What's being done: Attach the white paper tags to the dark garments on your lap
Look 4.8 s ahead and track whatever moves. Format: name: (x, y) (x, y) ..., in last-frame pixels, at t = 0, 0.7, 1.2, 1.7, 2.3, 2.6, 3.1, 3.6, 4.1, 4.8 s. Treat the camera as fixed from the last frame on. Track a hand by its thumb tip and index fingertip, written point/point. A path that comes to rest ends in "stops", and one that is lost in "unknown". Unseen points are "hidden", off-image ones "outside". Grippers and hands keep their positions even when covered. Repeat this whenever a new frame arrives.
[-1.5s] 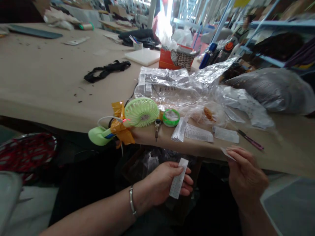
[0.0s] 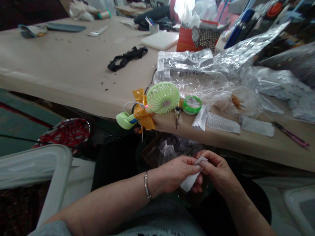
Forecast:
white paper tags: (193, 174) (194, 181) (189, 170) (186, 171) (187, 176) (185, 172) (184, 157) (176, 138) (175, 133) (176, 133)
left hand: (208, 167)/(204, 174) (209, 177)/(205, 186) (202, 165)/(198, 172) (201, 165)/(197, 172) (203, 171)/(198, 179) (199, 166)/(194, 175) (190, 157)/(190, 166) (174, 139)/(177, 144) (172, 132)/(176, 138) (172, 131)/(176, 138)
right hand: (199, 161)/(201, 164) (200, 177)/(195, 171) (199, 166)/(196, 151) (195, 165)/(193, 153) (191, 171)/(190, 167) (191, 166)/(188, 155) (188, 155)/(189, 158) (178, 138)/(179, 142) (179, 132)/(178, 136) (178, 133)/(178, 136)

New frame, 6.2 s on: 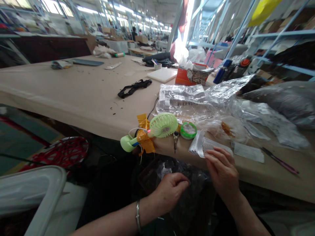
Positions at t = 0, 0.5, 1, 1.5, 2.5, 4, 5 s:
white paper tags: (200, 146) (196, 173) (194, 180) (197, 183) (193, 188) (193, 206) (191, 229)
white paper tag: hidden hidden (216, 156) (197, 183) hidden hidden hidden
white paper tag: hidden hidden hidden hidden (252, 164) (193, 206) hidden
left hand: (189, 184)/(192, 187) (198, 166)/(201, 169) (199, 173)/(201, 173) (204, 173)/(204, 178) (198, 177)/(201, 182) (204, 195)/(204, 203) (203, 218)/(203, 231)
right hand: (208, 161)/(203, 157) (207, 176)/(205, 166) (218, 164)/(215, 163) (202, 191)/(196, 192) (251, 173)/(247, 168) (198, 189)/(200, 192) (200, 220)/(196, 197)

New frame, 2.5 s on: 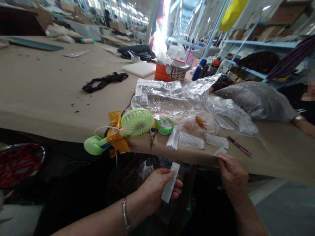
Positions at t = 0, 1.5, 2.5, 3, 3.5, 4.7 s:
white paper tags: (170, 182) (169, 200) (166, 223) (164, 227) (164, 229) (151, 205)
white paper tag: (220, 152) (169, 200) hidden hidden hidden hidden
left hand: (175, 171)/(178, 175) (179, 187)/(179, 194) (176, 209)/(177, 222) (175, 211)/(175, 226) (175, 215)/(177, 227) (161, 190)/(161, 204)
right hand: (219, 160)/(217, 156) (175, 182)/(176, 184) (175, 212)/(171, 190) (176, 216)/(171, 191) (173, 223)/(167, 212) (160, 189)/(156, 182)

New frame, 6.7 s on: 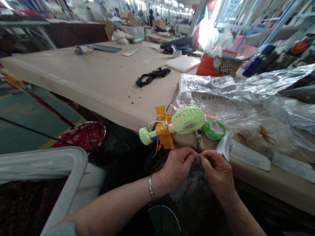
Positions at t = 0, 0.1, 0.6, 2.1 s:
white paper tags: (197, 159) (197, 159) (195, 166) hidden
left hand: (194, 155)/(197, 163) (194, 155)/(197, 162) (192, 160)/(195, 168) (220, 176)/(224, 182)
right hand: (201, 157)/(200, 160) (201, 156)/(200, 160) (207, 168)/(206, 165) (242, 167)/(238, 161)

